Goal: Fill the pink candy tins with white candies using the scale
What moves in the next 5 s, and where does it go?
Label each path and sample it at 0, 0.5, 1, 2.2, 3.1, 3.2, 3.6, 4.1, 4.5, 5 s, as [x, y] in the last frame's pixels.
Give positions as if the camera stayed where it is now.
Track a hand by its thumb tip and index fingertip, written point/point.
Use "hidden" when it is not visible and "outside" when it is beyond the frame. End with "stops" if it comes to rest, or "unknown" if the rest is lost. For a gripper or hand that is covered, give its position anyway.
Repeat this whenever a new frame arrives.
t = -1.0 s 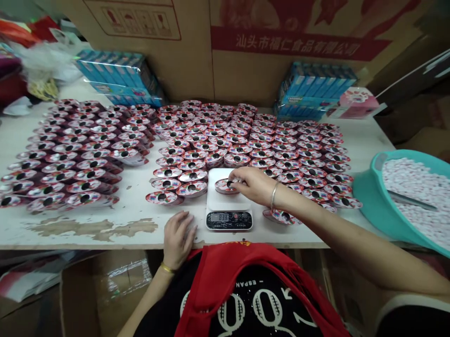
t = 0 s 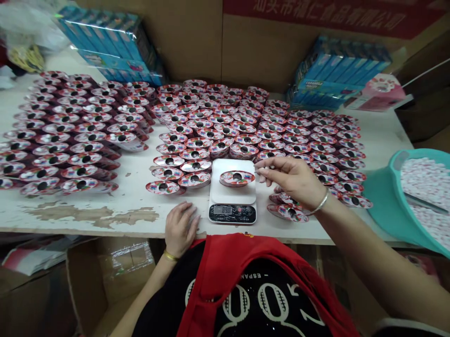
pink oval candy tin: [237, 178] [237, 178] [248, 186] [239, 177] [239, 178] [239, 178] [217, 157] [152, 126] [159, 126] [159, 126]
pink oval candy tin: [122, 139] [122, 139] [122, 139] [122, 139] [122, 139] [122, 139] [122, 139] [119, 140] [116, 142] [196, 160]
handful of white candies: [264, 172] [256, 191] [249, 205] [261, 214] hidden hidden hidden hidden hidden [256, 206]
left hand: [196, 217]/[197, 208] [197, 217]/[198, 206] [242, 188]/[247, 178] [235, 185]/[237, 169] [186, 180]/[184, 168] [197, 182]/[194, 168] [217, 165]/[224, 149] [153, 132]/[161, 124] [123, 149]/[123, 144] [192, 164]/[192, 153]
right hand: [256, 170]/[255, 169] [250, 166]/[248, 165] [252, 194]/[247, 195] [259, 202]/[253, 202] [267, 182]/[262, 184] [264, 177]/[259, 182] [270, 182]/[264, 182] [272, 186]/[267, 183] [265, 189]/[260, 185] [259, 196]/[252, 198]

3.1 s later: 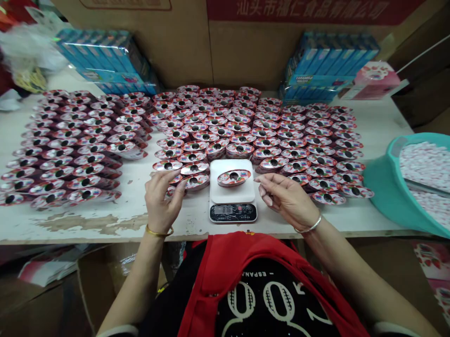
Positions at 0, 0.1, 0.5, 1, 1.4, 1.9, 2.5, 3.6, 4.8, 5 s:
pink oval candy tin: [233, 177] [233, 177] [209, 156] [147, 133] [155, 132] stops
pink oval candy tin: [122, 147] [122, 147] [122, 147] [117, 149] [114, 151] [190, 162] [232, 176] stops
handful of white candies: hidden hidden hidden hidden hidden [252, 202] [272, 199] hidden hidden hidden
left hand: [182, 182]/[180, 171] [193, 184]/[190, 170] [211, 165]/[216, 149] [149, 139]/[157, 130] [121, 157]/[121, 152] [187, 166]/[185, 156] [206, 181]/[206, 165] [227, 192]/[232, 172] [178, 181]/[180, 174] [182, 182]/[183, 176]
right hand: [259, 177]/[257, 181] [256, 173]/[254, 178] [262, 177]/[258, 178] [266, 182]/[262, 179] [258, 185]/[255, 182] [253, 192]/[248, 195] [264, 200]/[258, 197] [234, 175]/[224, 171] unknown

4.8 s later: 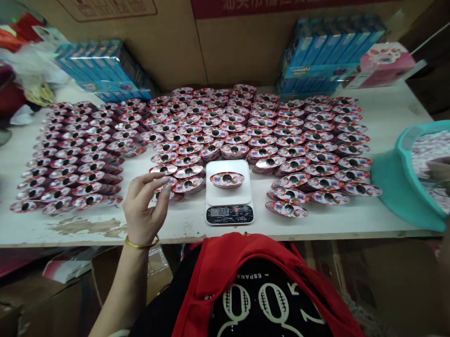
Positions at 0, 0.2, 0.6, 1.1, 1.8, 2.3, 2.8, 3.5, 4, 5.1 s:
handful of white candies: hidden hidden hidden hidden hidden hidden hidden hidden [257, 167] [231, 197]
left hand: [169, 188]/[171, 181] [173, 189]/[174, 183] [177, 199]/[180, 193] [180, 196]/[183, 191] [178, 194]/[180, 189] [169, 193]/[171, 188] [177, 193]/[180, 190] [180, 200]/[183, 198] [179, 195]/[182, 194] [219, 185]/[227, 176]

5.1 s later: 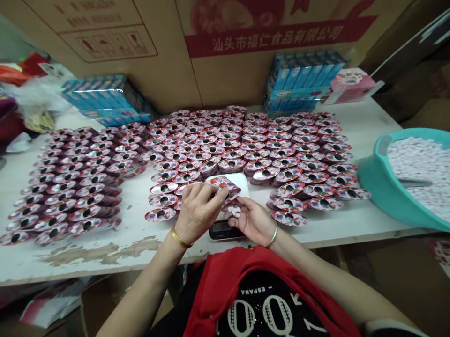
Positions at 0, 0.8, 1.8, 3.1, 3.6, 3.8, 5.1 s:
pink oval candy tin: [224, 188] [124, 176] hidden [148, 175] stops
pink oval candy tin: [120, 167] hidden [160, 173] [227, 191] stops
handful of white candies: [234, 211] [235, 218] [242, 218] hidden hidden hidden [251, 184]
left hand: [222, 200]/[229, 191] [134, 183]/[126, 170] [162, 182]/[155, 173] [165, 209]/[164, 203] [168, 211]/[168, 206] [168, 210]/[169, 205] [172, 207]/[173, 202]
right hand: [236, 199]/[229, 200] [231, 210]/[226, 204] [235, 218]/[233, 216] [233, 194]/[232, 195] [229, 190]/[223, 192] [229, 188]/[224, 191] [245, 174]/[245, 182]

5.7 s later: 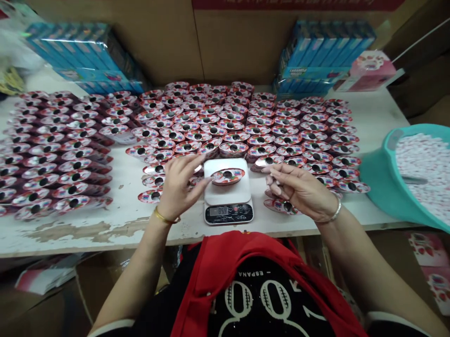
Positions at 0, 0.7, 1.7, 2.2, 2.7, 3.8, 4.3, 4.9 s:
pink oval candy tin: [227, 176] [227, 176] [80, 135] [132, 144] stops
pink oval candy tin: [115, 130] [115, 130] [104, 131] [100, 131] [133, 136] [228, 177] stops
left hand: [211, 179]/[208, 156] [194, 171]/[192, 158] [89, 145]/[81, 125] [106, 142]/[115, 135] [134, 146]/[128, 134] [173, 183]/[173, 171] [180, 185]/[181, 176] [184, 190]/[186, 180]

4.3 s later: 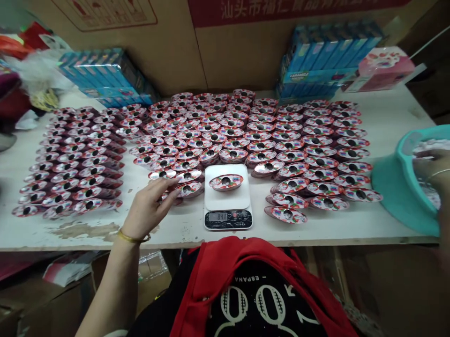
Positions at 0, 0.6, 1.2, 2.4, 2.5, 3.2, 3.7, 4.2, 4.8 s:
pink oval candy tin: [226, 182] [226, 182] [226, 182] [226, 182] [226, 182] [111, 165] [137, 178] [137, 174] [137, 174]
pink oval candy tin: [128, 131] [128, 131] [128, 131] [128, 131] [128, 131] [128, 131] [128, 131] [116, 134] [224, 182]
handful of white candies: hidden hidden hidden hidden hidden hidden hidden [247, 191] [263, 200]
left hand: [178, 191]/[180, 182] [182, 195]/[186, 186] [183, 203]/[186, 195] [193, 195]/[198, 186] [194, 194]/[198, 185] [115, 167]/[113, 157] [128, 181]/[131, 170] [122, 137]/[124, 137] [224, 187]/[227, 169]
right hand: [397, 150]/[420, 165] [307, 143]/[306, 144] [219, 179]/[216, 178] [221, 176]/[216, 173] [221, 175]/[217, 172] [265, 176]/[262, 172] [255, 177]/[254, 174] [243, 190]/[240, 184] [252, 201]/[251, 197]

